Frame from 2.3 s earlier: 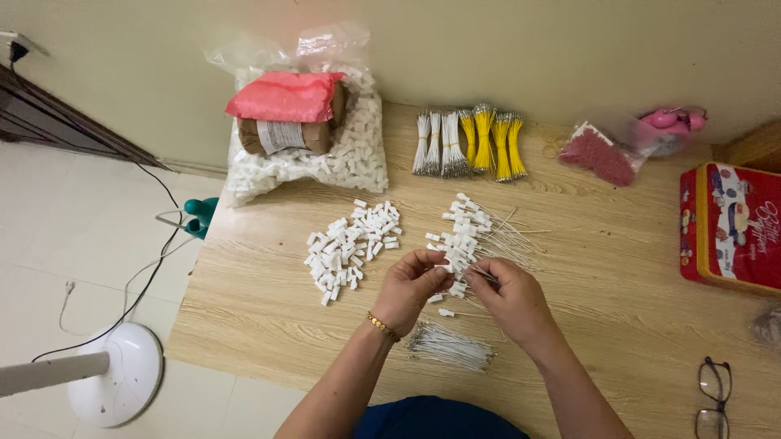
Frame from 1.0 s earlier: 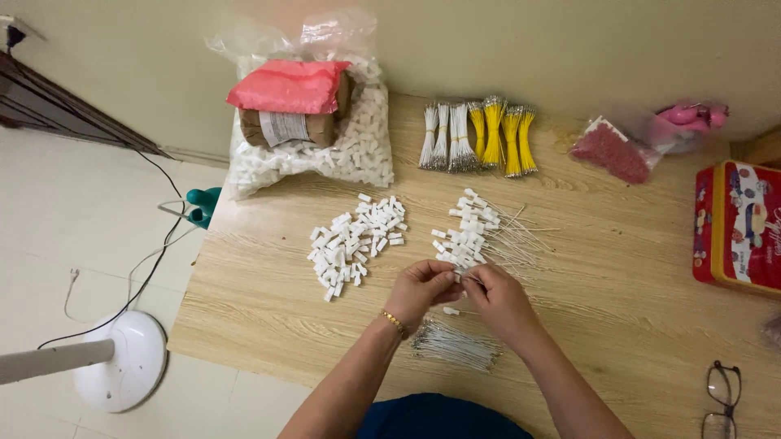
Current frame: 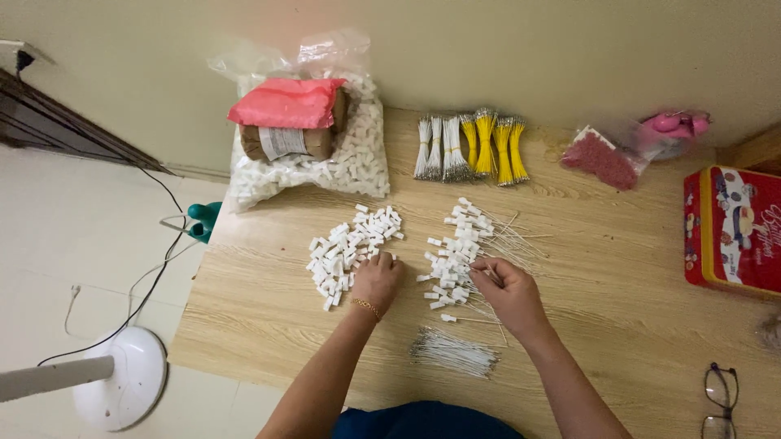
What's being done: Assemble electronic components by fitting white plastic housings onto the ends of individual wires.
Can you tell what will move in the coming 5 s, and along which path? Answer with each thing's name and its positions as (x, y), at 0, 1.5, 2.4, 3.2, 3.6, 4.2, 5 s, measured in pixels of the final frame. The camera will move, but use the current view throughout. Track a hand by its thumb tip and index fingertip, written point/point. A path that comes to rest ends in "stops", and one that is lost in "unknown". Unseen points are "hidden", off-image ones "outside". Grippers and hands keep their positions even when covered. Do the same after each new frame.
white plastic housing: hidden (387, 258) (387, 258) (445, 267) (448, 271) (451, 273) hidden
small bunch of white wires: (492, 276) (475, 279) hidden (485, 277) (487, 281) (481, 275) hidden
left hand: (393, 269)/(394, 270) (445, 262)/(440, 258) (385, 267)/(386, 261) (443, 273)/(444, 259) (444, 276)/(446, 263) (447, 275)/(451, 264) (383, 268)/(380, 252)
right hand: (477, 280)/(475, 269) (461, 279)/(464, 277) (474, 276)/(468, 266) stops

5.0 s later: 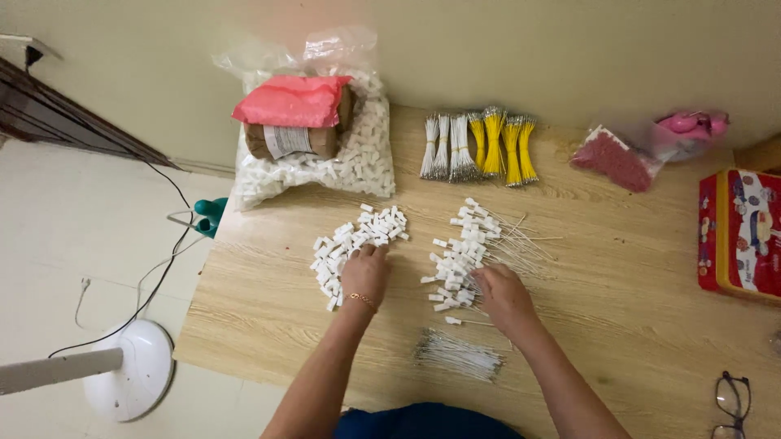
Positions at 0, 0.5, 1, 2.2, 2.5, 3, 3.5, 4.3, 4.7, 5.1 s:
white plastic housing: hidden (431, 253) (454, 260) (456, 265) (456, 263) hidden hidden hidden hidden hidden
small bunch of white wires: hidden hidden hidden hidden hidden hidden hidden (475, 301) (484, 293) (487, 283)
left hand: (389, 266)/(386, 250) (432, 265)/(434, 247) (451, 263)/(453, 248) (453, 266)/(454, 254) (447, 270)/(443, 251) (404, 293)/(401, 277) (409, 294)/(407, 280) (416, 269)/(415, 262) (378, 262)/(377, 257) (399, 271)/(400, 269)
right hand: (483, 281)/(472, 276) (486, 278)/(482, 273) (480, 280)/(481, 276) (471, 279)/(470, 278) (470, 275)/(471, 275) (449, 339)/(459, 323) (458, 325)/(462, 326) (466, 308)/(462, 305) (469, 302)/(470, 296) (470, 291)/(469, 285)

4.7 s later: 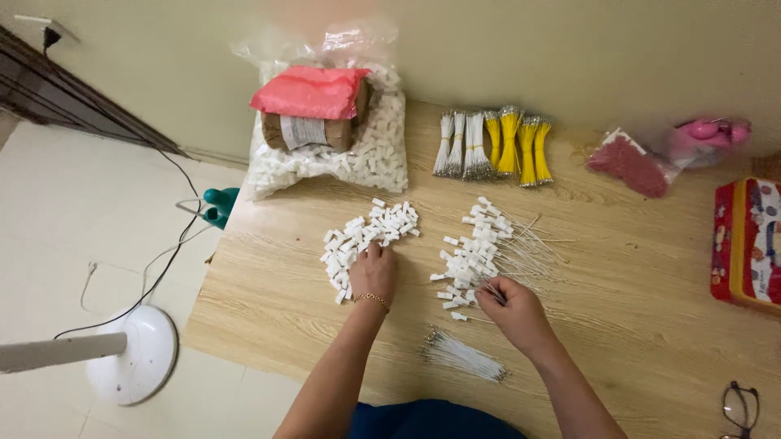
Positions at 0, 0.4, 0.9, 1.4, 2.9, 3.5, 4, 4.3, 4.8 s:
white plastic housing: hidden hidden (446, 260) (460, 271) (466, 284) (469, 279) (470, 287) (470, 281) hidden
small bunch of white wires: (494, 293) (498, 282) (503, 280) (509, 280) (499, 290) (492, 282) (485, 288) (487, 281) (502, 258)
left hand: (387, 259)/(386, 255) (407, 269)/(408, 267) (442, 264)/(443, 255) (453, 270)/(457, 263) (456, 279)/(465, 275) (459, 275)/(466, 271) (462, 283)/(466, 280) (462, 277)/(464, 274) (405, 235)/(404, 228)
right hand: (479, 302)/(479, 296) (480, 290)/(479, 284) (485, 282)/(481, 279) (491, 283)/(486, 286) (485, 297)/(486, 306) (482, 289)/(480, 293) (481, 296)/(488, 300) (480, 292)/(485, 296) (498, 265)/(493, 262)

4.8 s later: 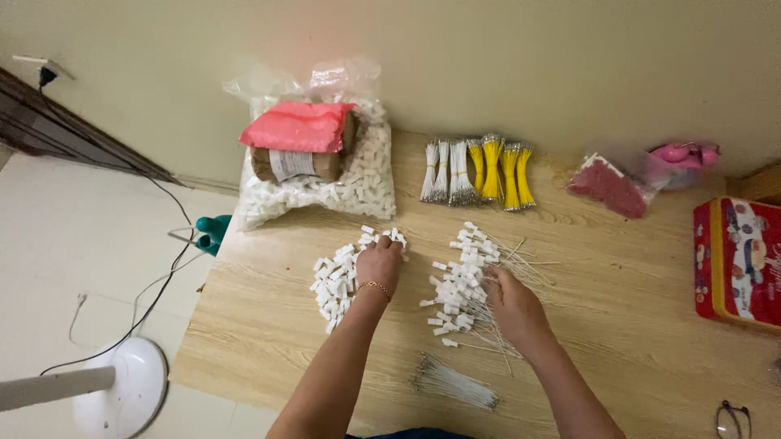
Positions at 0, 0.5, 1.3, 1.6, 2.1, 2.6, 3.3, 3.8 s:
white plastic housing: hidden hidden (406, 269) (406, 269) (406, 269) (406, 269) (432, 279) (450, 286)
small bunch of white wires: (492, 278) (500, 287) (491, 296) (492, 295) (486, 293) (480, 299) (485, 290) (486, 298)
left hand: (397, 256)/(397, 249) (403, 271)/(405, 266) (442, 282)/(446, 266) (448, 285)/(451, 269) (449, 287)/(451, 272) (454, 291)/(454, 280) (410, 274)/(408, 268) (450, 292)/(449, 275)
right hand: (488, 286)/(484, 282) (483, 288)/(477, 285) (478, 298)/(475, 298) (479, 295)/(477, 301) (476, 298)/(477, 300) (478, 303)/(480, 303) (478, 294)/(482, 286) (476, 303)/(467, 299)

